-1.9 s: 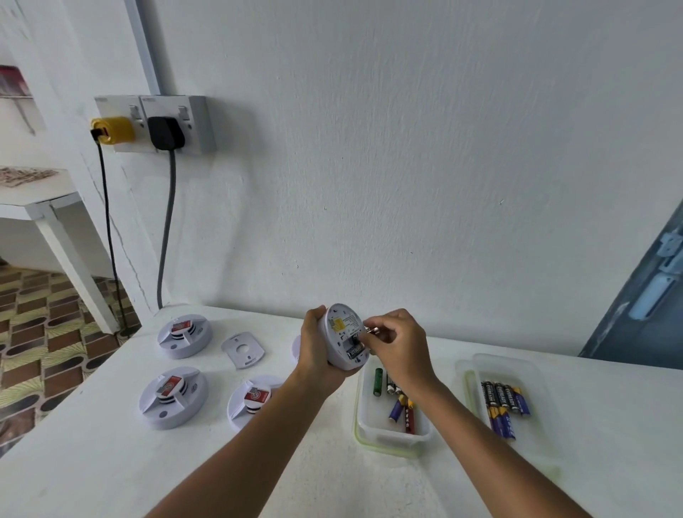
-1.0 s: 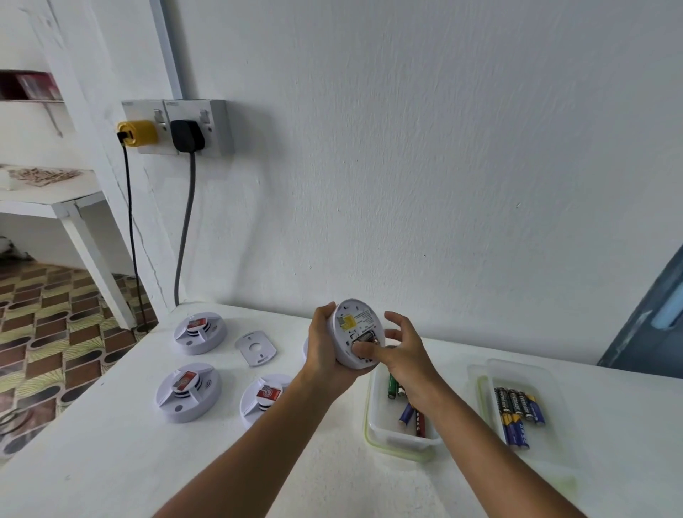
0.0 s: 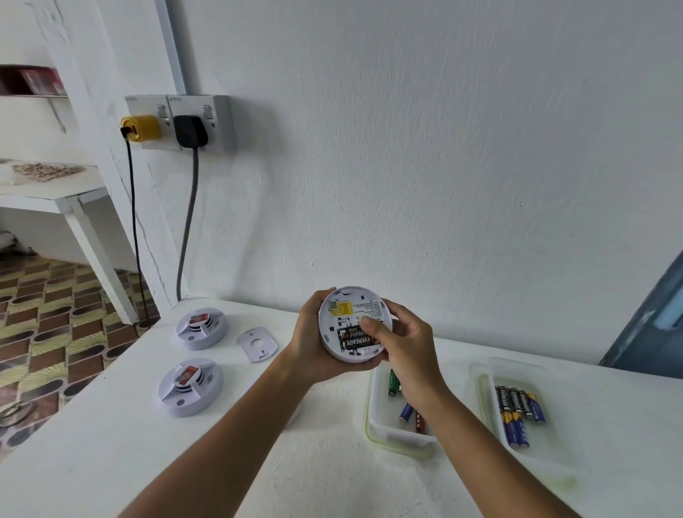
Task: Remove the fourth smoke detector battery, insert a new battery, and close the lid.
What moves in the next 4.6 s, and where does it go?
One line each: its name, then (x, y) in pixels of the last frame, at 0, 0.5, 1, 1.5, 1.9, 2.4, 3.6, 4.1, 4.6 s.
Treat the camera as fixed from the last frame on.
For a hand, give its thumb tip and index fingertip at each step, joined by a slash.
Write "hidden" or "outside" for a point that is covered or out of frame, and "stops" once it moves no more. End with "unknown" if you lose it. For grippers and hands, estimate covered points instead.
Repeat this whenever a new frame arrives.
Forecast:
white round smoke detector: (354, 324) (348, 327) (329, 342) (251, 337) (189, 330) (185, 330) (163, 357) (157, 355) (165, 334)
white smoke detector lid: (257, 343) (257, 343) (257, 343) (252, 344) (249, 344) (236, 329) (180, 354) (169, 351) (169, 331)
black AA battery: (353, 332) (344, 337) (323, 351) (256, 344) (196, 335) (193, 335) hidden hidden hidden
left hand: (339, 296)/(376, 311) (333, 298)/(368, 311) (314, 311)/(349, 327) (236, 312)/(269, 316) (169, 307)/(201, 307) (167, 306)/(200, 309) (150, 316)/(198, 329) (161, 340)/(189, 331) (148, 324)/(177, 313)
right hand: (361, 321)/(363, 303) (350, 328)/(353, 306) (331, 340)/(332, 322) (276, 324)/(279, 319) (248, 343)/(251, 336) (221, 336)/(247, 308) (157, 377)/(187, 325) (144, 374)/(165, 330) (173, 354)/(180, 351)

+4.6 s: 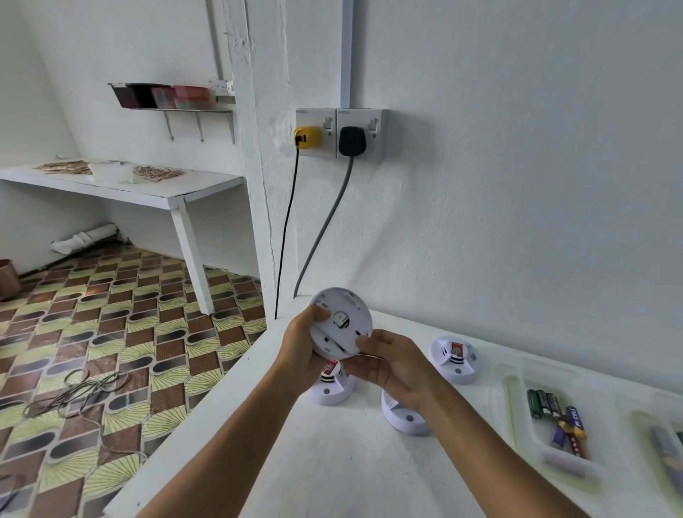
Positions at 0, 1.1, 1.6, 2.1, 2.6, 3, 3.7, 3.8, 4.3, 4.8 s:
white round smoke detector: (340, 324) (342, 328) (333, 330) (338, 336) (338, 341) (343, 338) (332, 341) (332, 342) (339, 346) (364, 396)
white smoke detector lid: (340, 321) (343, 326) (337, 326) (345, 333) (345, 338) (350, 335) (336, 339) (337, 341) (344, 345) hidden
left hand: (333, 313)/(345, 306) (332, 303)/(341, 304) (309, 298)/(345, 310) (328, 302)/(355, 318) (331, 307)/(354, 319) (335, 305)/(352, 312) (310, 311)/(352, 318) (311, 312)/(351, 317) (321, 315)/(359, 321) (344, 347)/(360, 354)
right hand: (355, 343)/(348, 342) (358, 340)/(348, 343) (343, 353)/(340, 356) (337, 329)/(347, 315) (339, 331)/(346, 319) (340, 330)/(349, 321) (379, 331)/(363, 321) (381, 335)/(364, 322) (385, 348)/(365, 333) (390, 352)/(357, 369)

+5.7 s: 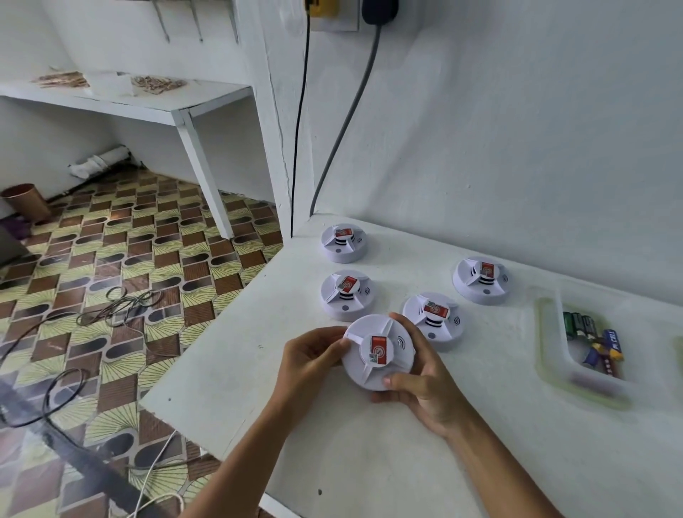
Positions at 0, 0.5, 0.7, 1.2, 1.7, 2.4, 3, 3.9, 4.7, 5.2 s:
right hand: (382, 384)/(382, 320) (380, 382)/(382, 320) (383, 382)/(383, 319) (414, 332)/(382, 316) (422, 326)/(392, 317) (417, 330)/(384, 312) (415, 331)/(383, 313) (411, 333)/(385, 313) (410, 332)/(385, 312) (404, 329)/(384, 313)

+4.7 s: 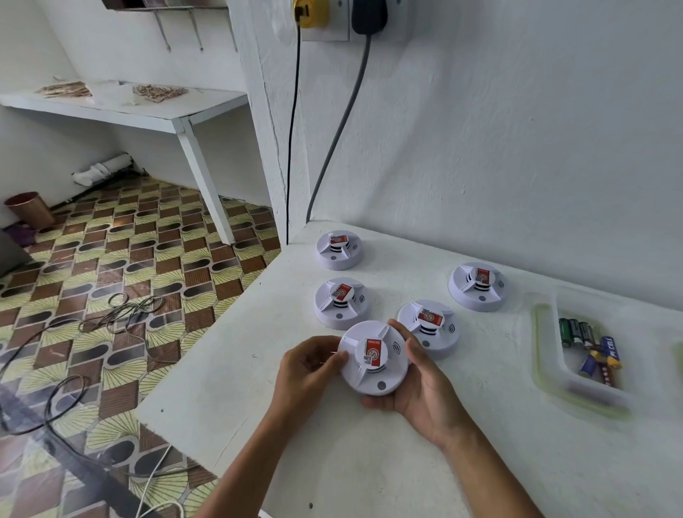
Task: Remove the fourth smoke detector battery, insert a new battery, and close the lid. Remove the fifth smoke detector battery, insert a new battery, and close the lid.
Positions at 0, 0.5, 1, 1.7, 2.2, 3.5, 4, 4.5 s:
white round smoke detector: (372, 357) (371, 357) (374, 347) (403, 268) (394, 269) (384, 263) stops
white round smoke detector: (477, 286) (477, 286) (477, 286) (477, 286) (477, 286) (478, 240) (456, 244) (456, 243)
white smoke detector lid: hidden hidden hidden hidden hidden (506, 233) (515, 248) (482, 293)
left hand: (344, 351)/(348, 343) (344, 351)/(347, 344) (347, 339)/(354, 331) (353, 253)/(353, 238) (360, 258)/(360, 234) (496, 210)/(516, 212) (460, 211)/(482, 225) (461, 211)/(485, 223)
right hand: (400, 343)/(379, 321) (395, 340)/(377, 321) (383, 353)/(391, 313) (383, 279)/(399, 249) (378, 271)/(400, 242) (477, 256)/(509, 232) (490, 258)/(516, 250) (482, 285)/(496, 272)

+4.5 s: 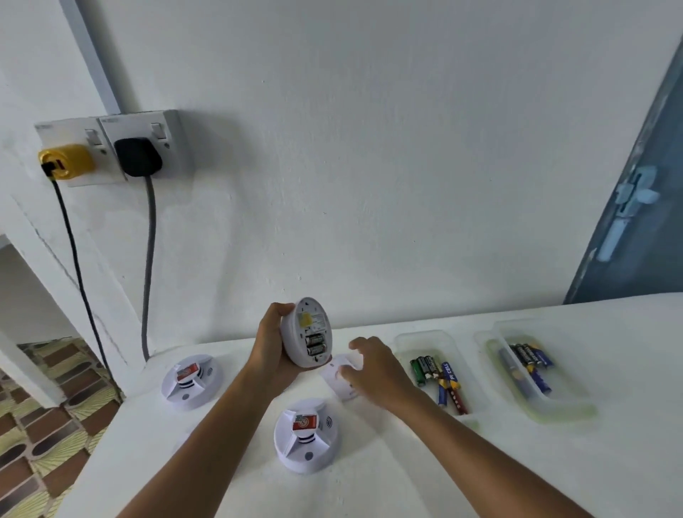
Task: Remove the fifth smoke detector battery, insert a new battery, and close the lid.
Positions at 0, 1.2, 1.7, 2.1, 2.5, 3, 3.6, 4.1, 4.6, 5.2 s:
white round smoke detector: (306, 333) (527, 315) (497, 323) (484, 325) (491, 323) (492, 323) (477, 332) (453, 334) (380, 342) (381, 341)
white smoke detector lid: (343, 374) (318, 377) stops
black AA battery: (316, 349) (529, 330) (548, 377) stops
black AA battery: (314, 340) (566, 318) (531, 326) (515, 329) (531, 323) (546, 334) (554, 359) (560, 377) stops
blue and yellow AA battery: (450, 375) (450, 375) hidden hidden hidden hidden hidden hidden hidden (408, 344)
left hand: (295, 309)/(319, 312) (557, 302)/(539, 278) (507, 304)/(506, 289) (490, 308)/(495, 302) (497, 306)/(511, 304) (495, 304)/(514, 309) (481, 312)/(494, 310) (454, 316)/(468, 312) (375, 324)/(381, 321) (370, 326)/(392, 319)
right hand: (341, 364)/(350, 343) (546, 324)/(557, 328) (557, 351)/(554, 348) (540, 350)/(537, 348) (529, 332)/(523, 319) (539, 334)/(519, 319) (558, 343)/(544, 340) (536, 337)/(528, 334) (466, 369)/(459, 373) (423, 324)/(415, 332)

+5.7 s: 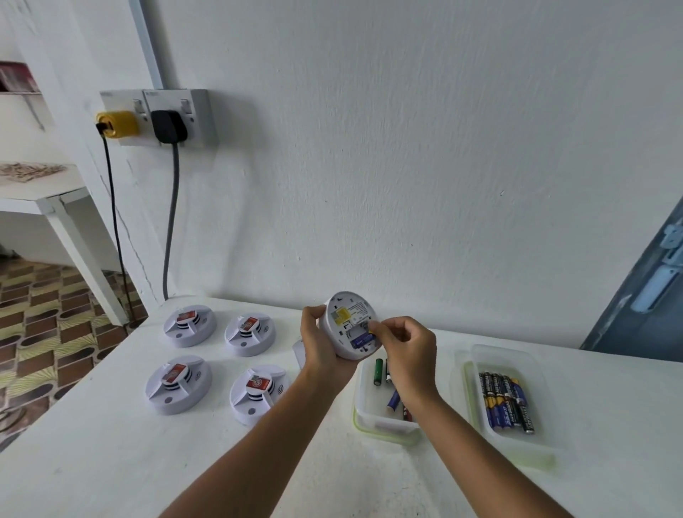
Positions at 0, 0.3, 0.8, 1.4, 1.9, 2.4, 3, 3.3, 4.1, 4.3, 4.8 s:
white round smoke detector: (351, 325) (349, 325) (343, 333) (339, 336) (338, 331) (345, 320) (345, 322) (343, 324) (332, 327) (310, 326) (244, 320)
blue and yellow AA battery: (364, 340) (359, 341) (352, 347) (348, 349) (349, 349) (349, 346) (348, 341) (343, 344) (331, 347) (312, 344) (255, 333)
blue and yellow AA battery: (395, 399) (395, 399) (395, 399) (369, 352) (346, 336) (352, 326) (344, 331) (344, 333) (334, 335) (309, 333) (250, 326)
left hand: (331, 309)/(360, 302) (327, 309)/(357, 303) (324, 315)/(348, 310) (321, 318)/(346, 317) (322, 312)/(344, 314) (323, 303)/(356, 299) (323, 300)/(363, 302) (323, 301)/(362, 305) (308, 305)/(349, 307) (287, 304)/(324, 305) (225, 302)/(251, 297)
right hand: (372, 323)/(377, 332) (372, 323)/(372, 340) (394, 386)/(391, 380) (360, 331)/(365, 337) (344, 334)/(343, 326) (334, 330)/(354, 308) (348, 326)/(350, 292) (346, 334)/(351, 294) (336, 344)/(341, 296) (319, 327)/(320, 297) (299, 361)/(312, 347)

